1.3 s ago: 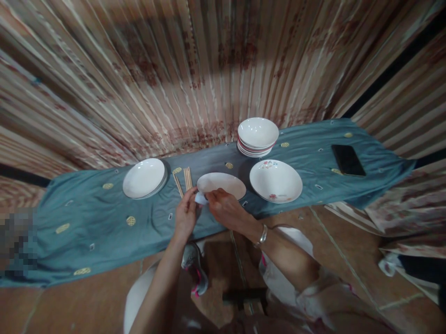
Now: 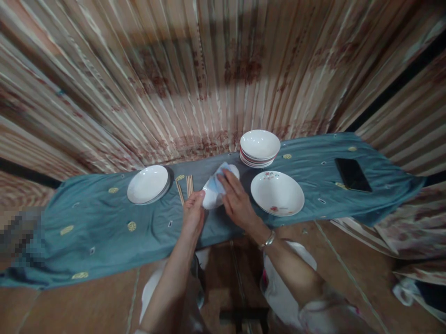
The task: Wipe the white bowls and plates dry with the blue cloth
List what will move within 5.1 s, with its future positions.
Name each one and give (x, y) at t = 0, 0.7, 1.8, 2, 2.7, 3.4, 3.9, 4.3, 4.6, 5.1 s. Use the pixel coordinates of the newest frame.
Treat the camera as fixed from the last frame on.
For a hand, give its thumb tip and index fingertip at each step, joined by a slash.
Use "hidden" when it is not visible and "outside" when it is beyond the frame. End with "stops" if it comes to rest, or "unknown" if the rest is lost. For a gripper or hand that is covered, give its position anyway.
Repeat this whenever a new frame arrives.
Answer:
small white plate: (220, 186) (213, 186) (215, 189) (218, 185) (205, 189) (206, 190) (207, 189) (206, 189) (207, 190) (214, 186)
light blue cloth: (218, 182) (227, 172) (212, 172) (202, 179) (221, 180) (208, 196) (215, 182) (217, 190) (210, 202) (206, 191)
left hand: (205, 192)/(205, 195) (197, 190)/(198, 191) (204, 196)/(202, 198) (205, 194)/(203, 192) (189, 194)/(191, 191) (191, 192)/(193, 191) (195, 192)/(195, 197) (193, 192)/(193, 196) (195, 192)/(194, 196) (205, 195)/(203, 194)
right hand: (223, 194)/(216, 177) (225, 177)/(224, 167) (210, 184)/(205, 171) (200, 194)/(193, 181) (220, 187)/(220, 176) (209, 206)/(205, 188) (214, 192)/(212, 181) (216, 199)/(213, 189) (209, 210)/(207, 192) (204, 202)/(199, 186)

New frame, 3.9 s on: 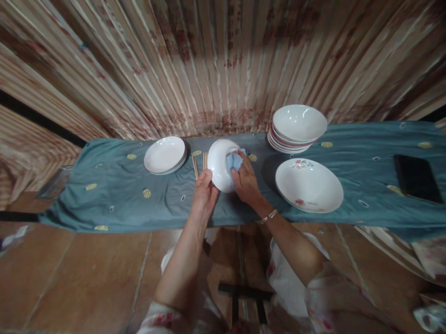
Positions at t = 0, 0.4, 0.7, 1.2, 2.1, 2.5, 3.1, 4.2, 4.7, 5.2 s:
small white plate: (226, 166) (224, 166) (225, 167) (235, 163) (232, 164) (226, 167) (226, 171) hidden (233, 170) (231, 175)
light blue cloth: (235, 161) (236, 170) (226, 181) (224, 168) (251, 161) (248, 164) (245, 179) (217, 182) (219, 169) (232, 168)
left hand: (212, 168)/(211, 173) (210, 167)/(209, 171) (211, 167)/(210, 171) (223, 172)/(221, 170) (217, 172)/(216, 175) (212, 166)/(209, 173) (208, 169)/(206, 169) unknown
right hand: (232, 171)/(231, 159) (233, 179)/(231, 168) (224, 190)/(225, 169) (221, 180)/(218, 161) (250, 156)/(247, 159) (248, 163)/(243, 163) (242, 184)/(242, 175) (220, 192)/(216, 172) (220, 179)/(216, 159) (231, 168)/(225, 161)

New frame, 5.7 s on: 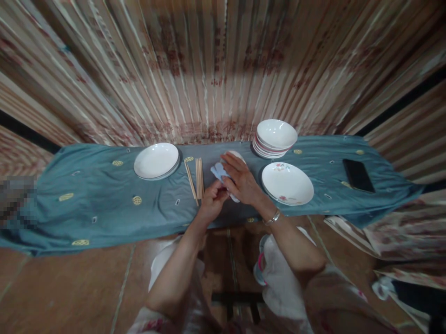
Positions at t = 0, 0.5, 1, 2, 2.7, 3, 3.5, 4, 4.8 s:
small white plate: (234, 175) (236, 177) (232, 178) (216, 175) (217, 175) (219, 174) (222, 174) (222, 174) (224, 171)
light blue cloth: (220, 171) (237, 152) (245, 158) (237, 174) (225, 183) (220, 183) (224, 173) (233, 171) (220, 181)
left hand: (234, 193)/(231, 188) (228, 197)/(230, 193) (224, 196)/(223, 192) (208, 184)/(203, 182) (213, 184)/(207, 182) (218, 187)/(213, 183) (222, 190)/(218, 184) stops
right hand: (223, 178)/(215, 167) (237, 155)/(237, 161) (244, 158)/(244, 164) (238, 174)/(238, 182) (224, 192)/(224, 180) (222, 189)/(219, 176) (221, 174)/(218, 170) (231, 173)/(229, 173) (223, 191)/(218, 172)

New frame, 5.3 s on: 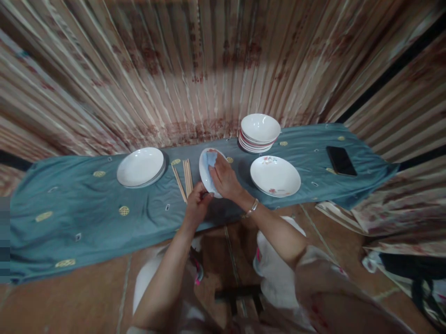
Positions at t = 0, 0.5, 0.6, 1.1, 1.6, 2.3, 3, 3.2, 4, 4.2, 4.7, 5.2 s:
small white plate: (215, 173) (215, 174) (215, 174) (213, 174) (209, 174) (211, 173) (216, 172) (217, 175) (219, 174) (217, 174) (211, 175) (205, 177)
light blue cloth: (212, 164) (219, 152) (222, 153) (227, 164) (227, 174) (211, 187) (203, 167) (209, 155) (227, 156) (228, 159) (227, 165) (226, 171)
left hand: (215, 194)/(212, 190) (216, 195)/(212, 191) (216, 195)/(213, 191) (215, 194)/(211, 188) (212, 191)/(207, 187) (212, 192)/(209, 186) (217, 195)/(214, 193) (217, 196)/(216, 193) (219, 198)/(217, 193) (218, 197)/(215, 193) (210, 193)/(205, 190) (199, 188)/(194, 186)
right hand: (210, 169)/(203, 157) (219, 153)/(215, 159) (222, 152)/(219, 159) (226, 164)/(222, 166) (225, 180)/(218, 176) (215, 194)/(207, 178) (204, 175)/(199, 164) (208, 162)/(205, 160) (225, 152)/(225, 161) (226, 155)/(225, 164) (224, 161)/(226, 169) (226, 166)/(226, 176)

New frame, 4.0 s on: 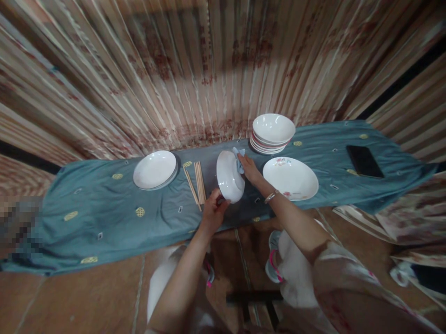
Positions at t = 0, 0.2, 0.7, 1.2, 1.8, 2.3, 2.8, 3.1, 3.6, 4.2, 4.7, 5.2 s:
small white plate: (231, 176) (229, 176) (223, 177) (218, 179) (215, 178) (218, 175) (222, 176) (220, 177) (221, 177) (229, 176) (230, 178) (224, 177)
light blue cloth: (239, 158) (240, 161) (238, 166) (238, 173) (233, 186) (226, 184) (224, 177) (221, 182) (230, 187) (233, 161) (235, 158) (237, 168)
left hand: (232, 201)/(230, 195) (231, 200)/(227, 196) (223, 196)/(218, 192) (212, 190)/(207, 188) (215, 189)/(209, 187) (219, 185)/(215, 186) (217, 184)/(220, 190) (215, 186)/(215, 192) (221, 188)/(219, 190) (232, 194)/(230, 196) (233, 196)/(231, 197) (225, 191)/(223, 195)
right hand: (237, 153)/(236, 162) (238, 157)/(237, 165) (236, 163)/(237, 170) (238, 168)/(237, 178) (230, 193)/(227, 181) (223, 194)/(220, 184) (220, 185)/(218, 169) (219, 191)/(216, 179) (228, 196)/(223, 185) (230, 162)/(231, 150) (234, 154)/(234, 159) (236, 166)/(234, 170)

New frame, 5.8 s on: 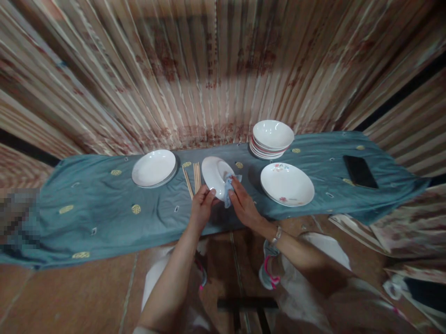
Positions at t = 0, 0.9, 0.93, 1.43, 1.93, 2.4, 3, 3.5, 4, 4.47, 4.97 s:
small white plate: (219, 178) (224, 178) (224, 178) (224, 175) (231, 173) (235, 175) (238, 177) (227, 177) (216, 179) (213, 181) (213, 178)
light blue cloth: (231, 186) (231, 170) (231, 170) (235, 182) (231, 182) (234, 166) (239, 154) (236, 168) (232, 170) (233, 176) (231, 185)
left hand: (219, 190)/(217, 190) (227, 192)/(223, 197) (227, 192)/(222, 197) (227, 185)/(222, 190) (232, 188)/(230, 192) (237, 196)/(240, 194) (240, 200)/(241, 205) (234, 195)/(228, 200) (210, 184)/(205, 187) (202, 181)/(196, 185) (211, 180)/(206, 185)
right hand: (230, 193)/(227, 177) (233, 171)/(229, 160) (233, 171)/(229, 161) (238, 183)/(233, 173) (233, 190)/(233, 168) (233, 178)/(229, 157) (242, 152)/(233, 149) (237, 159)/(232, 166) (233, 165)/(228, 170) (235, 172)/(228, 176) (230, 186)/(229, 181)

